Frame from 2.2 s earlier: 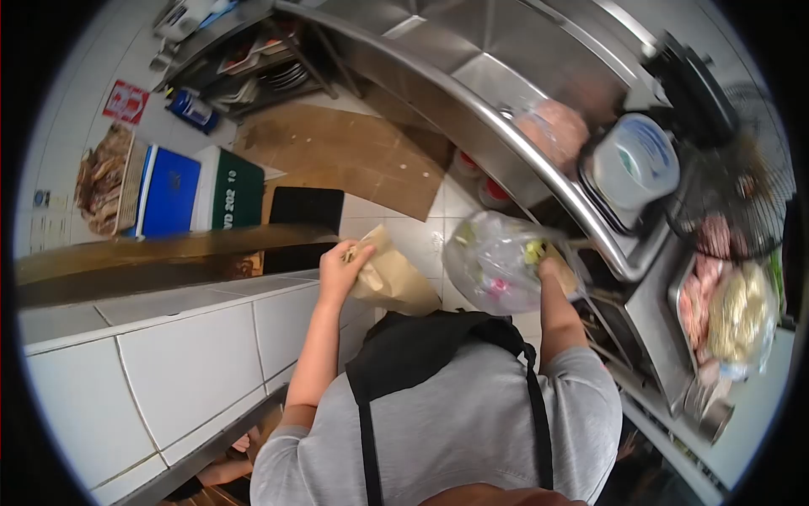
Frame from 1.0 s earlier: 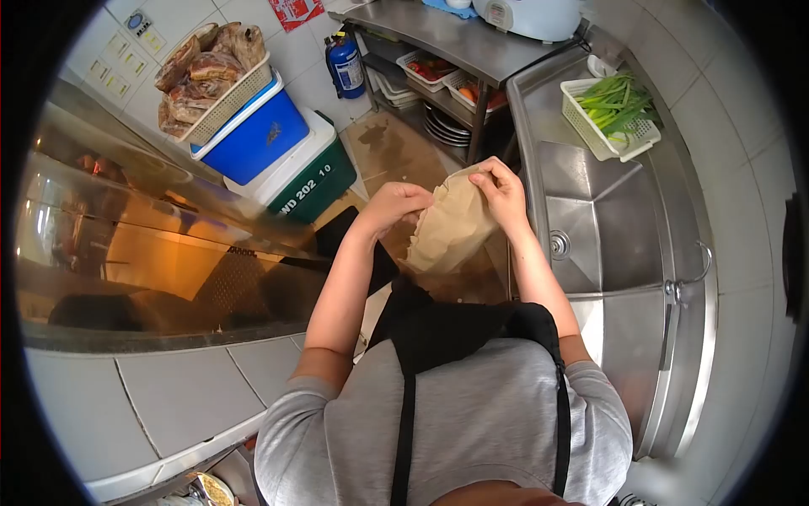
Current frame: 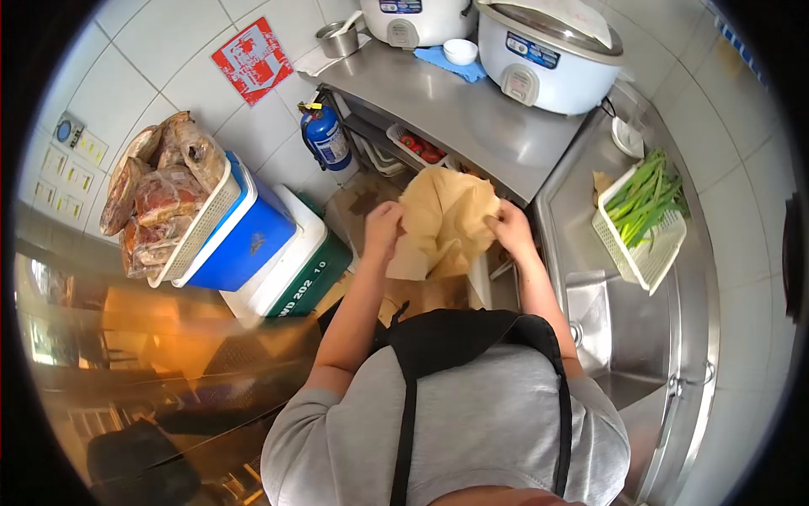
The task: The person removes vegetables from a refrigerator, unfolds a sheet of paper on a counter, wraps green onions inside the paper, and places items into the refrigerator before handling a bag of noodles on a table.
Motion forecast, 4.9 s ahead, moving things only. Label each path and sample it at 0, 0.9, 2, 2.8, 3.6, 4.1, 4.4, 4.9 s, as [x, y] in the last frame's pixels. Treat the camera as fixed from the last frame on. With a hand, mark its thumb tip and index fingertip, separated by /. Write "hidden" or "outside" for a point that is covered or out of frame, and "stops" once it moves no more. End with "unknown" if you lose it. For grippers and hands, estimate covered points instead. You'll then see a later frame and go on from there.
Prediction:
large brown paper sheet: [445, 224] [412, 246] [393, 231] [471, 155] [481, 152] [474, 149] stops
bunch of green onions: [645, 200] [645, 200] [645, 200] [645, 200] [645, 200] [643, 201] [644, 200] [666, 202]
left hand: [406, 208]/[409, 211] [389, 214]/[385, 207] [280, 209]/[279, 215] [350, 120]/[342, 121] [465, 110]/[456, 92] [642, 213]/[624, 196] [646, 212]/[618, 196] [675, 201]/[656, 209]
right hand: [484, 219]/[487, 211] [418, 201]/[415, 199] [502, 190]/[501, 188] [578, 204]/[595, 192] [571, 154]/[582, 145] [654, 223]/[639, 238] [650, 209]/[633, 220] [674, 209]/[660, 212]

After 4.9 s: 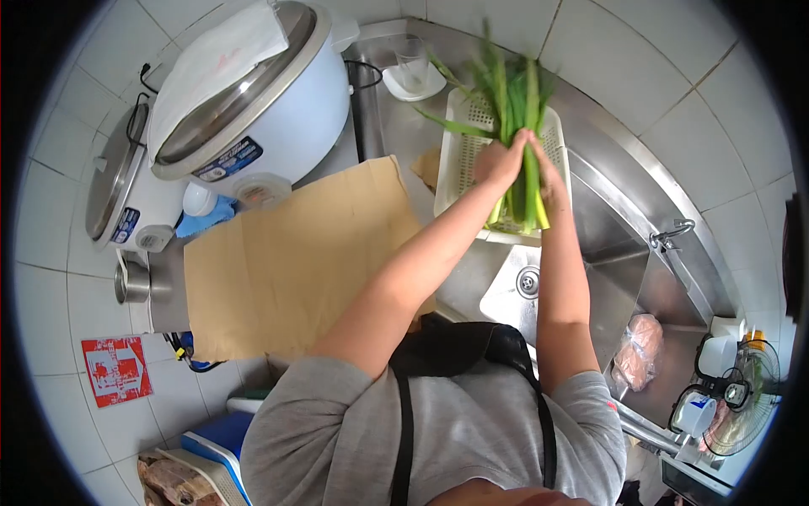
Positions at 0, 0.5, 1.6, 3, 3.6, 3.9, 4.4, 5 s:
large brown paper sheet: [297, 262] [297, 262] [298, 264] [277, 261] [303, 272] [285, 265] [295, 264] [324, 257]
bunch of green onions: [514, 133] [431, 153] [317, 236] [284, 238] [309, 279] [313, 245] [323, 219] [344, 263]
left hand: [527, 133]/[509, 151] [409, 174]/[397, 158] [337, 274]/[291, 238] [281, 283]/[267, 259] [299, 267]/[280, 239] [316, 313]/[286, 289] [336, 338]/[303, 321] [351, 363]/[332, 334]
right hand: [531, 134]/[514, 141] [444, 153]/[417, 147] [410, 235]/[426, 228] [335, 308]/[270, 308] [351, 315]/[320, 339] [350, 308]/[318, 320] [328, 308]/[302, 289] [337, 242]/[324, 235]

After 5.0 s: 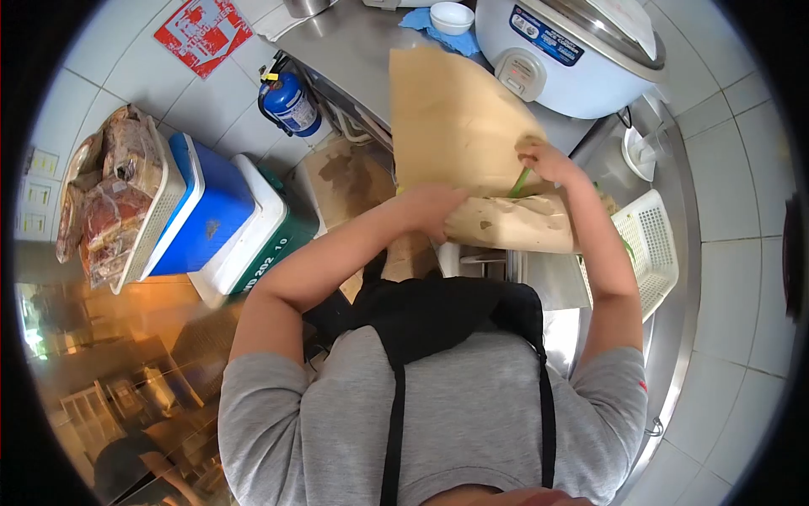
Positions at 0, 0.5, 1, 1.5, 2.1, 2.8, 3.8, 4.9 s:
large brown paper sheet: [474, 158] [500, 156] [497, 143] [497, 165] [506, 149] [501, 145] [507, 154] [508, 189]
bunch of green onions: [522, 181] [592, 235] [600, 212] [583, 236] [601, 206] [606, 200] [600, 190] [653, 137]
left hand: [442, 239]/[457, 205] [446, 207]/[469, 183] [461, 216]/[480, 167] [462, 216]/[493, 184] [472, 184]/[488, 155] [493, 157]/[490, 135] [481, 170]/[487, 125] [463, 208]/[487, 188]
right hand: [522, 164]/[516, 149] [548, 172]/[546, 155] [512, 221]/[499, 176] [559, 132]/[564, 135] [536, 168]/[542, 139] [518, 192]/[490, 157] [499, 132]/[499, 124] [527, 207]/[549, 192]

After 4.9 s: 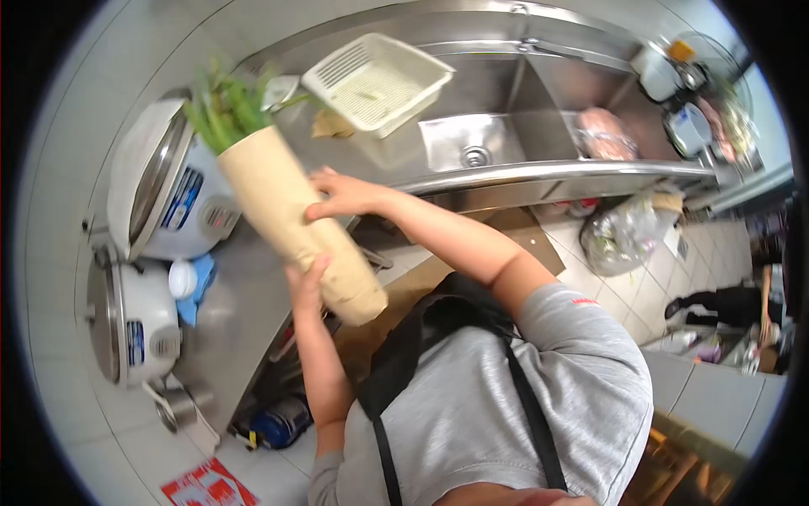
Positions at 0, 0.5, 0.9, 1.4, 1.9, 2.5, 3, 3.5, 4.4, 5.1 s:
large brown paper sheet: [301, 221] [273, 284] [324, 238] [292, 346] outside [354, 478] [365, 463] [383, 438] [383, 408] [381, 408]
bunch of green onions: [230, 108] [121, 224] [164, 166] [110, 366] hidden [290, 498] [314, 478] [340, 446] [348, 405] [343, 405]
white perforated plastic basket: [377, 83] [432, 73] [644, 90] [637, 75] [325, 275] [318, 389] [320, 383] [291, 365] [291, 365] [296, 356]
left hand: [324, 257]/[309, 238] [295, 303]/[287, 274] [335, 257]/[327, 232] [307, 370]/[289, 336] outside [376, 467]/[367, 469] [376, 455]/[373, 456] [390, 432]/[390, 433] [395, 409]/[392, 413] unknown
right hand: [305, 205]/[297, 185] [482, 103]/[477, 95] [681, 124]/[678, 120] [689, 99]/[683, 91] [406, 232]/[378, 225] [351, 411]/[350, 415] [346, 411]/[343, 413] [312, 398]/[305, 399] [293, 323]/[292, 323] [318, 346]/[310, 344]

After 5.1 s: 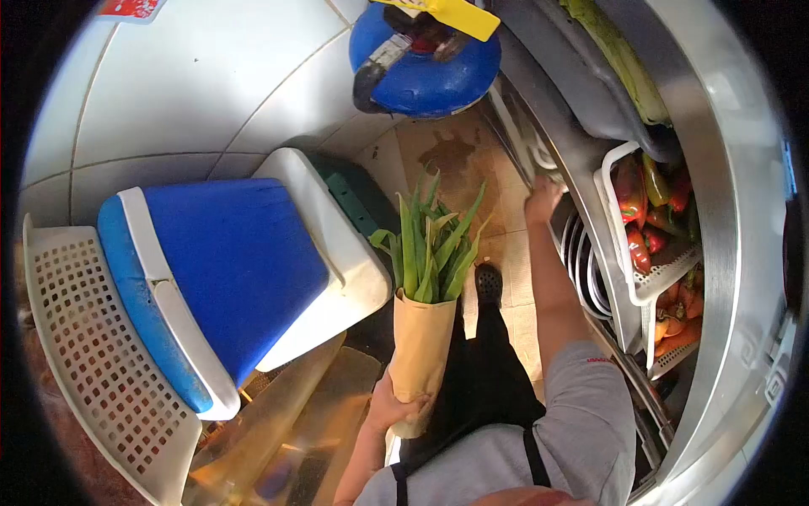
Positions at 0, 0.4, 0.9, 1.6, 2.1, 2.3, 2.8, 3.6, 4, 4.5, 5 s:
large brown paper sheet: [423, 360] [424, 360] [426, 362] outside outside outside hidden hidden hidden hidden hidden
bunch of green onions: [435, 251] [437, 244] [447, 243] outside outside outside hidden hidden hidden hidden hidden
white perforated plastic basket: [528, 137] [526, 138] [534, 152] hidden hidden hidden hidden hidden hidden hidden hidden
small torn brown paper scrap: [715, 426] [715, 426] [715, 426] [715, 426] [715, 426] [715, 426] [715, 426] [714, 438] [657, 464] [689, 497] outside
right hand: [529, 184]/[537, 171] [574, 175]/[575, 169] [553, 211]/[560, 208] [535, 468]/[534, 462] [427, 483]/[423, 478] [425, 494]/[422, 489] outside [710, 467]/[717, 451] [648, 480]/[663, 478] outside/[687, 499] outside

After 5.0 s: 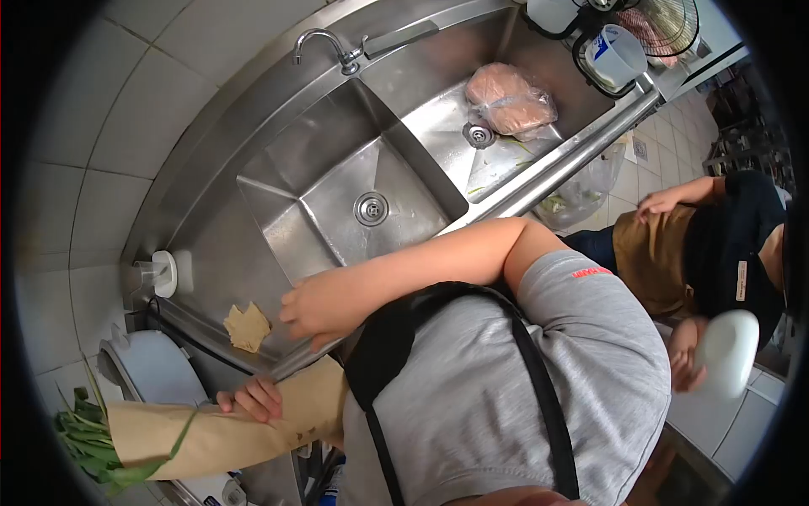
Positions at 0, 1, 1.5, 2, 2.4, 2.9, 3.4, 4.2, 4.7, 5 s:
large brown paper sheet: [227, 430] [421, 171] [580, 47] [723, 130] [685, 141] [652, 173] [654, 194] [666, 193] [693, 149] [702, 129]
bunch of green onions: [89, 443] outside hidden hidden [693, 79] [666, 142] [664, 182] [677, 179] [705, 138] [715, 125]
thin rubber band: hidden hidden hidden hidden hidden hidden hidden [703, 231] [714, 125] [724, 118]
left hand: [239, 429]/[227, 405] [408, 180]/[427, 142] [572, 67]/[592, 60] [711, 134]/[722, 137] [684, 147]/[688, 156] [654, 179]/[653, 185] [656, 196]/[653, 202] [670, 199]/[662, 191] [694, 160]/[684, 143] [700, 137]/[694, 122]
right hand: [317, 351]/[301, 335] [530, 174]/[520, 170] [628, 170]/[622, 163] [679, 215]/[677, 210] [696, 234]/[697, 234] [719, 275]/[719, 279] [719, 299]/[722, 304] [711, 235]/[709, 233] [715, 127]/[717, 127] [726, 119]/[725, 120]

